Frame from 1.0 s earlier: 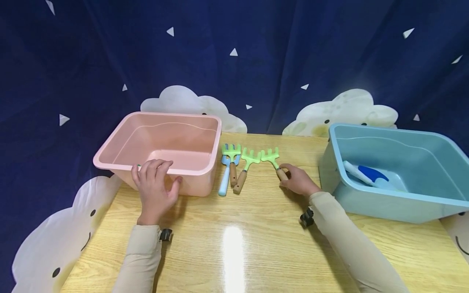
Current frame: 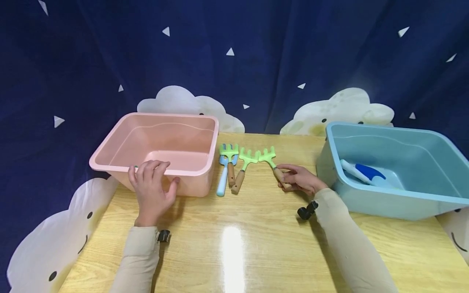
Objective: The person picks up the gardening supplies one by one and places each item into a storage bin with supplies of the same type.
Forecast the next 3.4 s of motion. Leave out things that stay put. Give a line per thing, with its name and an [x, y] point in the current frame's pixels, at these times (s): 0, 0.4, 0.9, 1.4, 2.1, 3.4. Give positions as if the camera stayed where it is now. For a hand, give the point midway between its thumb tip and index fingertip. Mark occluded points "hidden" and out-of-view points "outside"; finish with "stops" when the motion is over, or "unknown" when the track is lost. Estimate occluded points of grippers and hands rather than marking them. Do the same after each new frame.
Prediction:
green hand rake with wooden handle: [274, 168] [275, 168] [274, 168] [277, 166] [269, 140] [185, 118]
right hand: [281, 172] [281, 172] [280, 173] [282, 171] [274, 147] [196, 126]

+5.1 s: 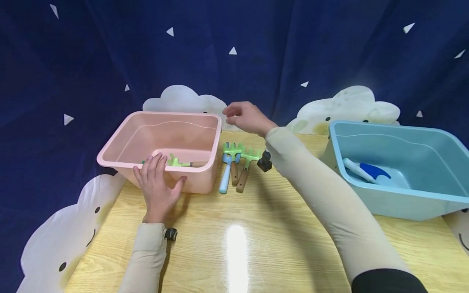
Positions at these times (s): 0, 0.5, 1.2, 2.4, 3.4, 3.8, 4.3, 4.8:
right hand: [228, 118] [252, 123] [259, 134] [247, 170] [245, 170] [246, 170] [260, 168] [263, 168]

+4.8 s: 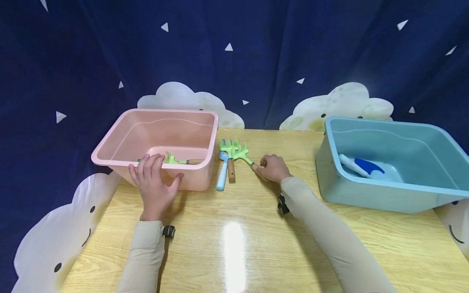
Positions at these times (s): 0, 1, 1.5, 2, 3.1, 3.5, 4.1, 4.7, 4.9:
green hand rake with wooden handle: [251, 163] [251, 163] [252, 163] [251, 162] [252, 165] [253, 164] [259, 154] [259, 144] [259, 139]
right hand: [260, 165] [262, 173] [261, 167] [260, 166] [260, 169] [262, 167] [265, 160] [266, 150] [266, 146]

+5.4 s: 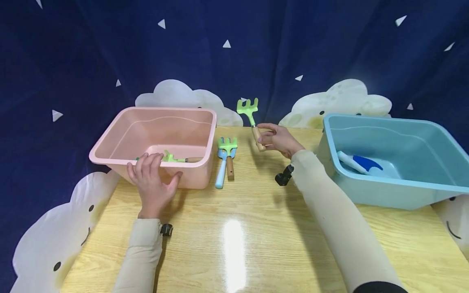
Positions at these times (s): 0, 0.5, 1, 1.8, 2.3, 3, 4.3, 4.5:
green hand rake with wooden handle: [253, 125] [248, 121] [240, 109] [197, 109] [178, 116] [184, 153] stops
right hand: [261, 134] [255, 129] [247, 118] [207, 118] [189, 123] [195, 112] [249, 144] [249, 148]

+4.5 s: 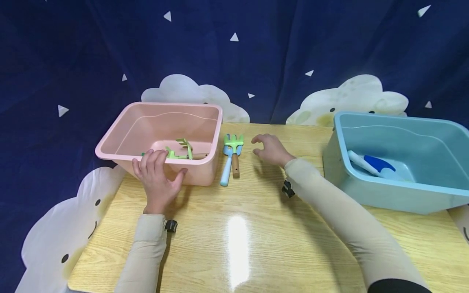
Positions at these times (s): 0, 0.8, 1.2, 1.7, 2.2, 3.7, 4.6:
green hand rake with wooden handle: [235, 155] [235, 155] [235, 156] [234, 156] [234, 156] [255, 159] [264, 159]
right hand: [255, 146] [243, 161] [238, 164] [237, 166] [237, 166] [260, 168] [268, 170]

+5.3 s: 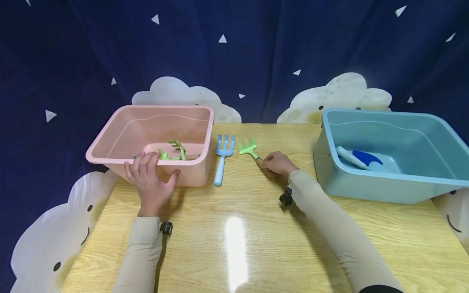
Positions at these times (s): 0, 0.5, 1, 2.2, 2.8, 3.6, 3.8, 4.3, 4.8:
green hand rake with wooden handle: [256, 158] [254, 158] [254, 157] [254, 158] [254, 158] [254, 159] [254, 160] [256, 154] [253, 137]
right hand: [264, 164] [263, 155] [264, 153] [261, 163] [261, 163] [261, 164] [260, 164] [262, 158] [261, 144]

